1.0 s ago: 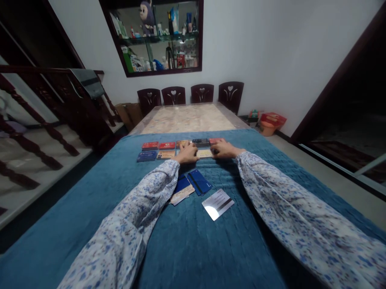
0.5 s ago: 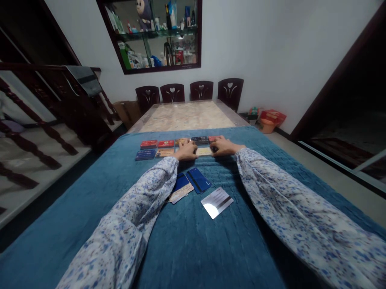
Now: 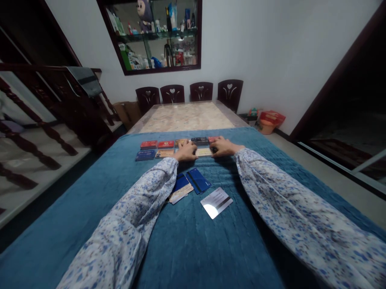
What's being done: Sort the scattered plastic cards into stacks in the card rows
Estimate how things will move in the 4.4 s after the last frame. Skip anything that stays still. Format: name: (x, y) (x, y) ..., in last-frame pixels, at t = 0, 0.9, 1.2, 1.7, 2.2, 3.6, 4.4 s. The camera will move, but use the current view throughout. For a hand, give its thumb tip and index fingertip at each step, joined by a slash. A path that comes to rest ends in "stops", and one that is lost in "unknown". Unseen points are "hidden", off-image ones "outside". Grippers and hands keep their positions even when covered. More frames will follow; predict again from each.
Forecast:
silver plastic card with black stripe: (217, 202) (217, 202) (217, 202) (217, 202) (217, 202) (214, 187) (210, 186)
left hand: (197, 158)/(197, 153) (197, 163)/(200, 155) (198, 170)/(200, 162) (198, 186)/(203, 175) (202, 197)/(209, 193) (203, 195)/(206, 196) (198, 196)/(203, 185)
right hand: (212, 157)/(211, 153) (213, 155)/(209, 150) (212, 159)/(210, 159) (213, 171)/(212, 172) (218, 185)/(216, 187) (221, 191)/(215, 190) (221, 190)/(213, 179)

